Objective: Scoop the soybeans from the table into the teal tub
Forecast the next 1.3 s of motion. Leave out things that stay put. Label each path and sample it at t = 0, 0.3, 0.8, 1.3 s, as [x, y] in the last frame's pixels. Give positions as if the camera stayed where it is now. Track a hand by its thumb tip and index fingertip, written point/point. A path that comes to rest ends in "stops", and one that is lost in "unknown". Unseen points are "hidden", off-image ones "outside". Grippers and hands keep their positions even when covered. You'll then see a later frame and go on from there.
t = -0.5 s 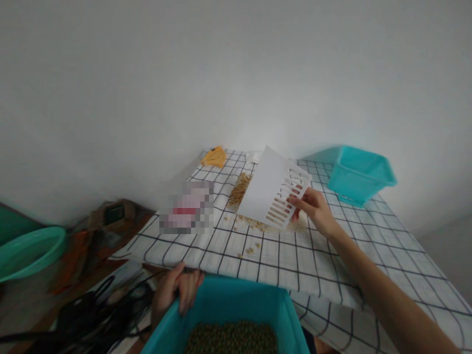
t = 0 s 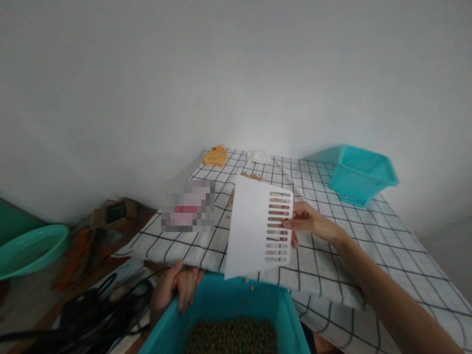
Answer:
white slotted plastic scraper: [258, 226] [278, 185] [261, 205] [276, 192]
teal tub with soybeans: hidden hidden [227, 317] [248, 321]
pile of soybeans and grains: [248, 200] [252, 205] [238, 192] [238, 192]
right hand: [281, 225]/[282, 228] [292, 191]/[292, 195] [277, 214]/[282, 218] [298, 200]/[297, 207]

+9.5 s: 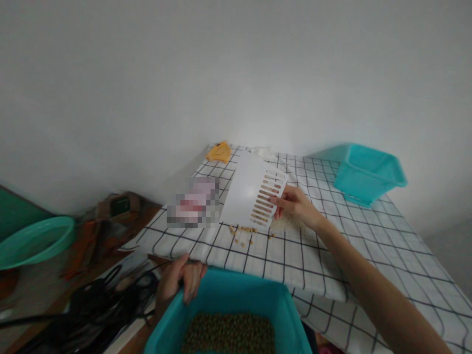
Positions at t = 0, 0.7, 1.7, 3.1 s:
white slotted plastic scraper: [253, 192] [251, 199] [261, 203] [279, 214]
teal tub with soybeans: [229, 314] [230, 315] [246, 319] [272, 327]
left hand: [188, 254]/[181, 303] [187, 254]/[180, 303] [198, 258]/[191, 311] [214, 265]/[218, 316]
right hand: [266, 201]/[271, 204] [266, 209]/[269, 210] [282, 213]/[282, 213] [305, 230]/[299, 226]

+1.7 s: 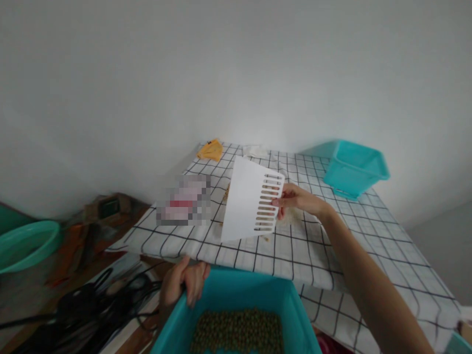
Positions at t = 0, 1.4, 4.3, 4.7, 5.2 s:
white slotted plastic scraper: [251, 200] [269, 210] [250, 197] [248, 192] [258, 182]
teal tub with soybeans: [237, 313] [263, 318] [211, 306] stops
pile of soybeans and grains: hidden [239, 190] hidden hidden [255, 203]
left hand: [189, 256]/[182, 308] [205, 262]/[209, 312] [169, 250]/[161, 298] stops
right hand: [271, 208]/[272, 209] [293, 224]/[288, 220] [261, 214]/[263, 213] [263, 204]/[265, 208] [260, 197]/[264, 199]

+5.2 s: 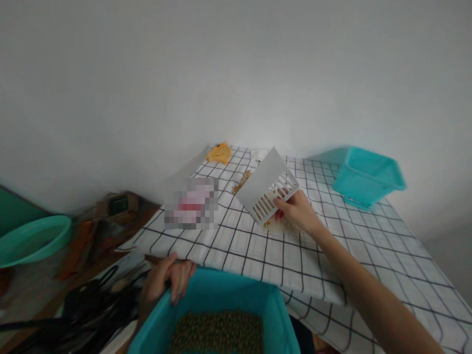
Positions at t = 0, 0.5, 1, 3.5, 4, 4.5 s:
white slotted plastic scraper: [268, 187] [286, 175] [272, 173] [290, 169] [281, 177] [279, 178]
right hand: [270, 202]/[273, 205] [293, 180]/[293, 183] [283, 183]/[284, 187] [297, 178]/[299, 174] [286, 184]/[290, 181] [288, 184]/[290, 180]

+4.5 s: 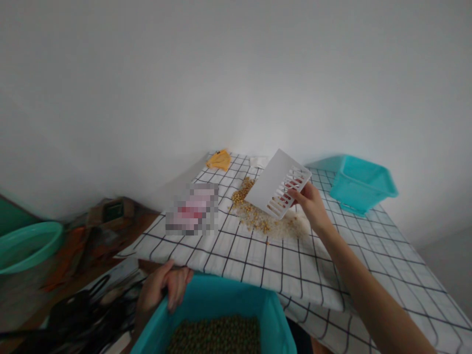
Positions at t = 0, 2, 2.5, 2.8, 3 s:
white slotted plastic scraper: [278, 185] [279, 184] [268, 197] [294, 173] [302, 173]
teal tub with soybeans: hidden [221, 319] [228, 322] [231, 321] [233, 320]
pile of soybeans and grains: [262, 212] [262, 214] [244, 201] [264, 209] [264, 209]
right hand: [287, 191]/[288, 186] [293, 187]/[291, 182] [282, 203]/[279, 201] [304, 182]/[302, 179] [309, 180]/[309, 178]

